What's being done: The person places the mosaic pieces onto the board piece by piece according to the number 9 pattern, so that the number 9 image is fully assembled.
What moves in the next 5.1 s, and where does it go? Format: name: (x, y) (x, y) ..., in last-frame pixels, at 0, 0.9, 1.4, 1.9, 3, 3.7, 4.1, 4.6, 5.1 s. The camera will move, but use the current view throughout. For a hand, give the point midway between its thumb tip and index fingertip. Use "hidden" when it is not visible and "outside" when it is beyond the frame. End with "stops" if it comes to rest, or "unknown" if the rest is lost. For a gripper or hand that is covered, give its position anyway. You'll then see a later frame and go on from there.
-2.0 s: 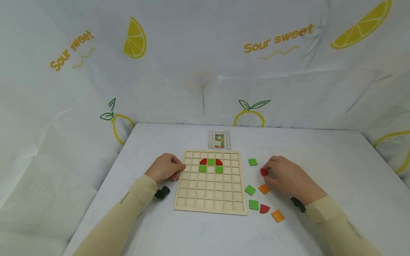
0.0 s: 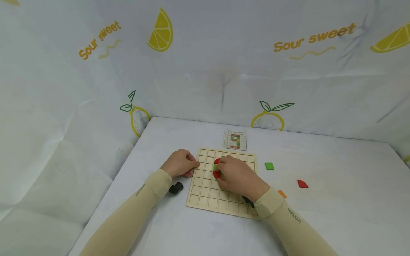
green square mosaic piece: (269, 166) (269, 166) (269, 166) (269, 166) (270, 168) (267, 168) (258, 170) (232, 174) (225, 177)
right hand: (224, 178) (225, 177) (253, 171) (278, 167) (277, 171) (275, 172) (266, 174) (240, 178) (234, 180)

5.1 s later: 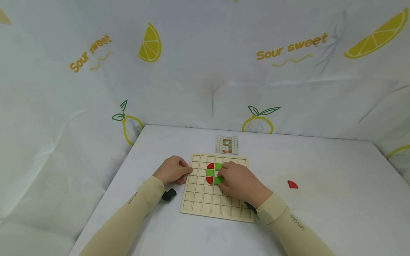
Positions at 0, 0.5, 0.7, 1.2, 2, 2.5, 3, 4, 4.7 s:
orange square mosaic piece: (286, 225) (286, 225) (286, 225) (286, 225) (286, 225) (285, 223) (288, 218) (241, 185) (227, 182)
right hand: (225, 184) (225, 184) (225, 185) (229, 181) (262, 191) (289, 224) (291, 224) (245, 188) (232, 184)

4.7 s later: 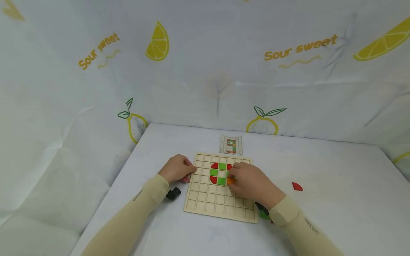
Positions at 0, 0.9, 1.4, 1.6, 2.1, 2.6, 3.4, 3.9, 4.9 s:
green square mosaic piece: (265, 215) (265, 215) (265, 215) (265, 215) (265, 213) (265, 213) (249, 193) (232, 187) (230, 190)
right hand: (236, 184) (234, 184) (249, 189) (262, 199) (272, 221) (271, 219) (256, 197) (239, 191) (237, 194)

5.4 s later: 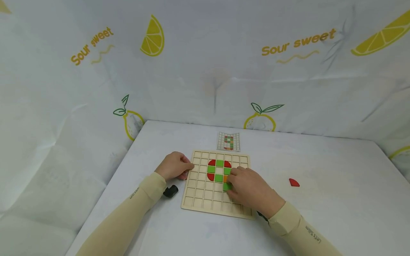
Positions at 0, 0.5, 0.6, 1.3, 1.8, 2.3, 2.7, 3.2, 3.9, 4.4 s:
green square mosaic piece: hidden hidden hidden (258, 193) (260, 192) (250, 187) (233, 191) (227, 195) stops
right hand: (234, 190) (242, 188) (247, 187) (265, 199) (267, 197) (255, 192) (240, 195) (235, 199) stops

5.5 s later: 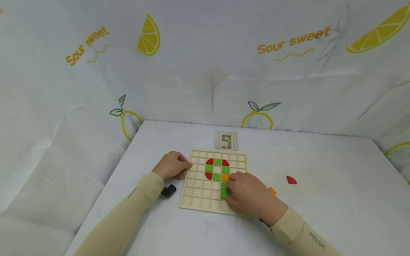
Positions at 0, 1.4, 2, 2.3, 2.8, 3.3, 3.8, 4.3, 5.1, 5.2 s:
red quarter-circle mosaic piece: (291, 181) (303, 185) (307, 191) (304, 191) (280, 184) (245, 187) (226, 201) stops
right hand: (234, 197) (308, 191) (314, 196) (310, 196) (286, 190) (250, 192) (232, 205) stops

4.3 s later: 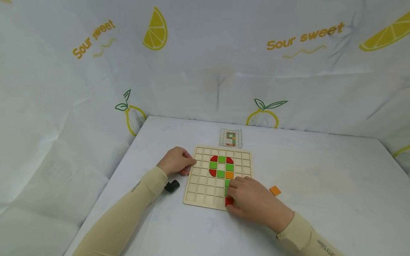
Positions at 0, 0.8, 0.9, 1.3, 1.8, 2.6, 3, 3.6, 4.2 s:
orange square mosaic piece: (275, 191) (275, 191) (275, 191) (275, 191) (275, 191) (274, 189) (275, 189) (269, 187) (249, 183)
right hand: (236, 205) (235, 204) (235, 204) (237, 202) (272, 192) (284, 194) (283, 194) (277, 191) (256, 187)

